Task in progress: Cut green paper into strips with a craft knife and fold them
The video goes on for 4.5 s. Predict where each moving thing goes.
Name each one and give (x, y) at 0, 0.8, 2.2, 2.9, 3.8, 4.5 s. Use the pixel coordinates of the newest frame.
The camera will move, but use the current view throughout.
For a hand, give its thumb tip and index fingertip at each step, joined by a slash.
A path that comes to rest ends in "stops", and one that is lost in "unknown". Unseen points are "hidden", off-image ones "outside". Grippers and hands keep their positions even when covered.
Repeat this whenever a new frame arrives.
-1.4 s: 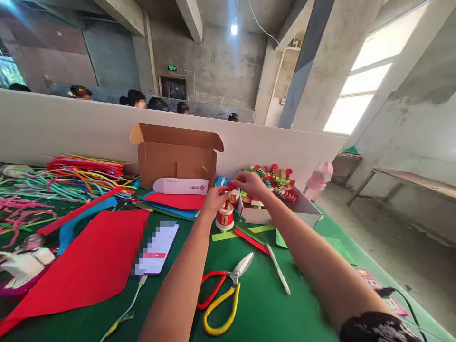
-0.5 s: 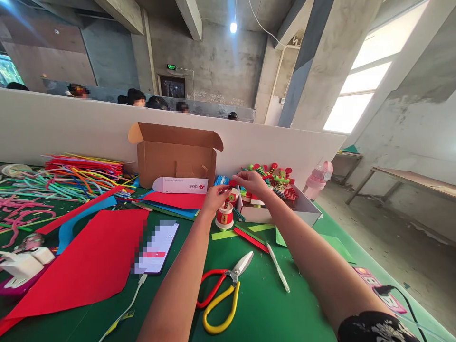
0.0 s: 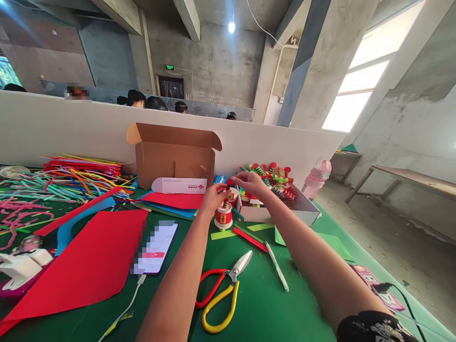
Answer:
left hand: (235, 189)/(229, 187) (234, 189)/(231, 188) (214, 178)/(213, 176) (213, 184)/(214, 185) (224, 184)/(224, 186) (224, 186)/(223, 187)
right hand: (231, 177)/(234, 184) (229, 182)/(232, 188) (260, 211)/(250, 220) (222, 195)/(225, 190) (222, 202)/(224, 197) (226, 190)/(223, 192)

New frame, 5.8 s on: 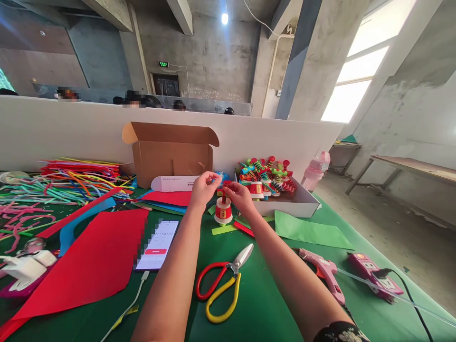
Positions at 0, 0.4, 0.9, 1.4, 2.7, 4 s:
white phone charging cable: (132, 303) (132, 303) (132, 303) (132, 303) (132, 303) outside
left hand: (222, 177)/(219, 179) (222, 182)/(220, 176) (222, 180)/(219, 182) (223, 180)/(219, 180) (207, 179)/(204, 177) (134, 296)/(139, 299)
right hand: (223, 186)/(222, 189) (223, 186)/(223, 187) (220, 187)/(220, 187) (221, 188)/(221, 186) (234, 189)/(231, 190) (168, 248)/(152, 233)

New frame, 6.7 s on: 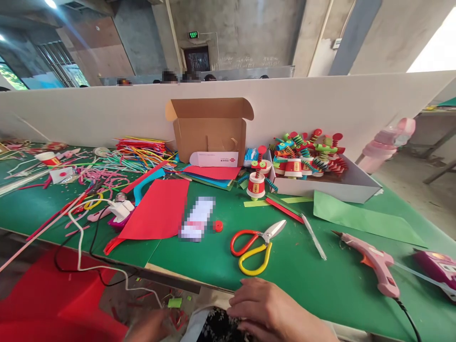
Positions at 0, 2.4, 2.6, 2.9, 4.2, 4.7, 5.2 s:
red paper cup figure with green eyes and spring antenna: (256, 182) (256, 182) (256, 182) (256, 182) (296, 157) (375, 147) (364, 165)
right hand: (238, 327)/(222, 324) (278, 260)/(281, 276) (306, 189)/(290, 200) (265, 185)/(271, 173) (292, 166)/(297, 154) (366, 155)/(375, 145) (355, 170)/(363, 165)

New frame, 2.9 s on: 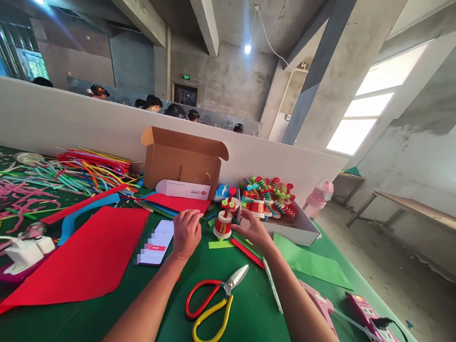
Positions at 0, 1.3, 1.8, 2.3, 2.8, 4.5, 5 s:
red paper cup figure with green eyes and spring antenna: (224, 221) (258, 200) (310, 198) (304, 210) (297, 212) (305, 206) (301, 208)
left hand: (195, 220)/(204, 217) (200, 224)/(210, 222) (205, 226)/(214, 225) (206, 229)/(215, 227) (208, 230)/(216, 230) (211, 235)/(215, 239) (211, 237)/(216, 241)
right hand: (230, 224)/(236, 212) (254, 208)/(258, 197) (305, 203)/(309, 196) (299, 214)/(303, 211) (293, 215)/(297, 211) (299, 208)/(305, 204) (296, 208)/(303, 208)

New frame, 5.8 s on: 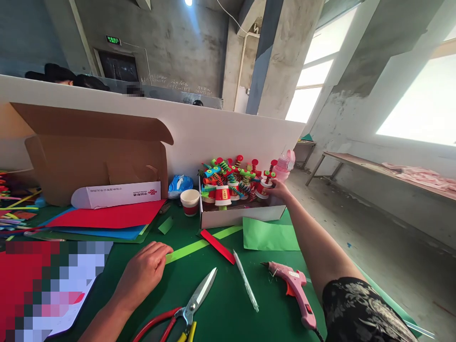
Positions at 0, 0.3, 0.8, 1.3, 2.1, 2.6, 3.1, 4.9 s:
right hand: (261, 190)/(266, 184) (260, 191)/(264, 183) (263, 183)/(265, 181) (263, 186)/(266, 184) (261, 189)/(264, 181) (264, 182)/(265, 181) (263, 183)/(266, 182) (265, 180)/(266, 179)

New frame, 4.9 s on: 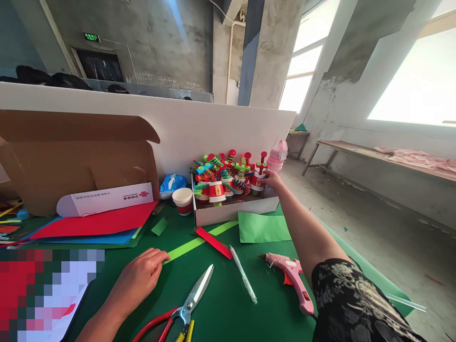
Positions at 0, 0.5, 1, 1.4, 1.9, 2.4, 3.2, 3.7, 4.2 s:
left hand: (159, 258)/(169, 263) (156, 256)/(167, 256) (170, 297)/(177, 279) (250, 197)/(243, 200) (266, 174)/(259, 174) (259, 163)/(253, 168) (190, 233)/(182, 236) unknown
right hand: (259, 172)/(261, 171) (283, 177)/(287, 171) (229, 275)/(223, 293) (207, 245)/(210, 261) (186, 271)/(194, 275) (188, 265)/(198, 273) (222, 238)/(210, 245) (226, 240)/(212, 245) (249, 187)/(244, 188)

